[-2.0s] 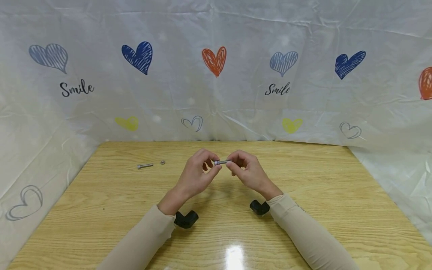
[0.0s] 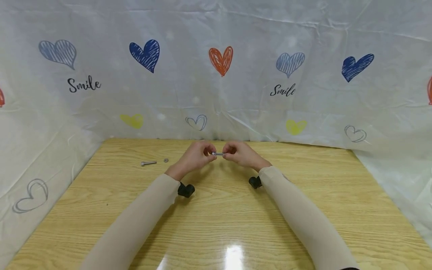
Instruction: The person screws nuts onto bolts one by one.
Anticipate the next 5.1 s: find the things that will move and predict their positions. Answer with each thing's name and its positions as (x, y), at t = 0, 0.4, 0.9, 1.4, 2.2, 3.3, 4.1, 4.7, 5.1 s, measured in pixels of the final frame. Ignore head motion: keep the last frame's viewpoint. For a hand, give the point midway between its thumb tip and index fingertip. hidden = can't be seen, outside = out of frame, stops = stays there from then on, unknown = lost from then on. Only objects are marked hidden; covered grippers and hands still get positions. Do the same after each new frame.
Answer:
left hand: (203, 155) (202, 156) (201, 158) (201, 160) (198, 156) (188, 168) (170, 169) (154, 168) (145, 167)
right hand: (211, 155) (210, 156) (211, 158) (210, 160) (211, 159) (203, 169) (188, 167) (175, 162) (170, 159)

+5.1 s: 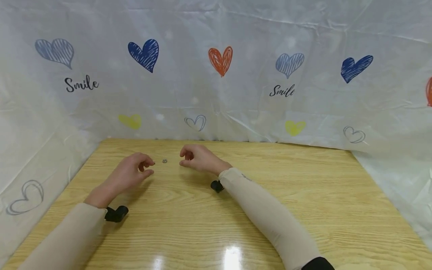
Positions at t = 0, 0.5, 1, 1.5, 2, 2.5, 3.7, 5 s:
silver bolt: (146, 164) (146, 164) (147, 163) (147, 163) (147, 164) (147, 164) (152, 166) (166, 166)
small silver nut: (165, 161) (165, 161) (165, 161) (165, 161) (165, 163) hidden hidden (179, 164)
left hand: (143, 168) (135, 165) (134, 163) (133, 163) (134, 164) (133, 165) (137, 168) (151, 168)
right hand: (169, 160) (160, 158) (156, 160) (153, 161) (156, 166) (159, 167) (161, 164) (169, 164)

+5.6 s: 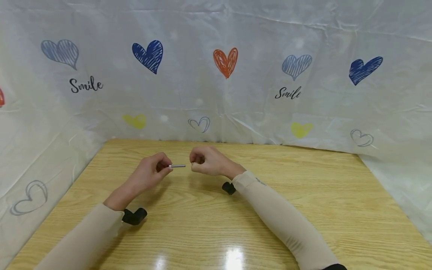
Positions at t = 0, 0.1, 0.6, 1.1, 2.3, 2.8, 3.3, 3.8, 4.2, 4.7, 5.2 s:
silver bolt: (177, 166) (178, 166) (188, 165) (199, 166) (215, 167) (219, 166) (223, 166) (226, 166) stops
small silver nut: (192, 164) (194, 164) (204, 165) (215, 165) (230, 167) (231, 166) (234, 166) stops
left hand: (161, 167) (163, 167) (173, 166) (183, 165) (199, 166) (202, 165) (206, 165) (209, 165) stops
right hand: (181, 164) (182, 164) (195, 162) (203, 163) (217, 165) (218, 164) (221, 164) stops

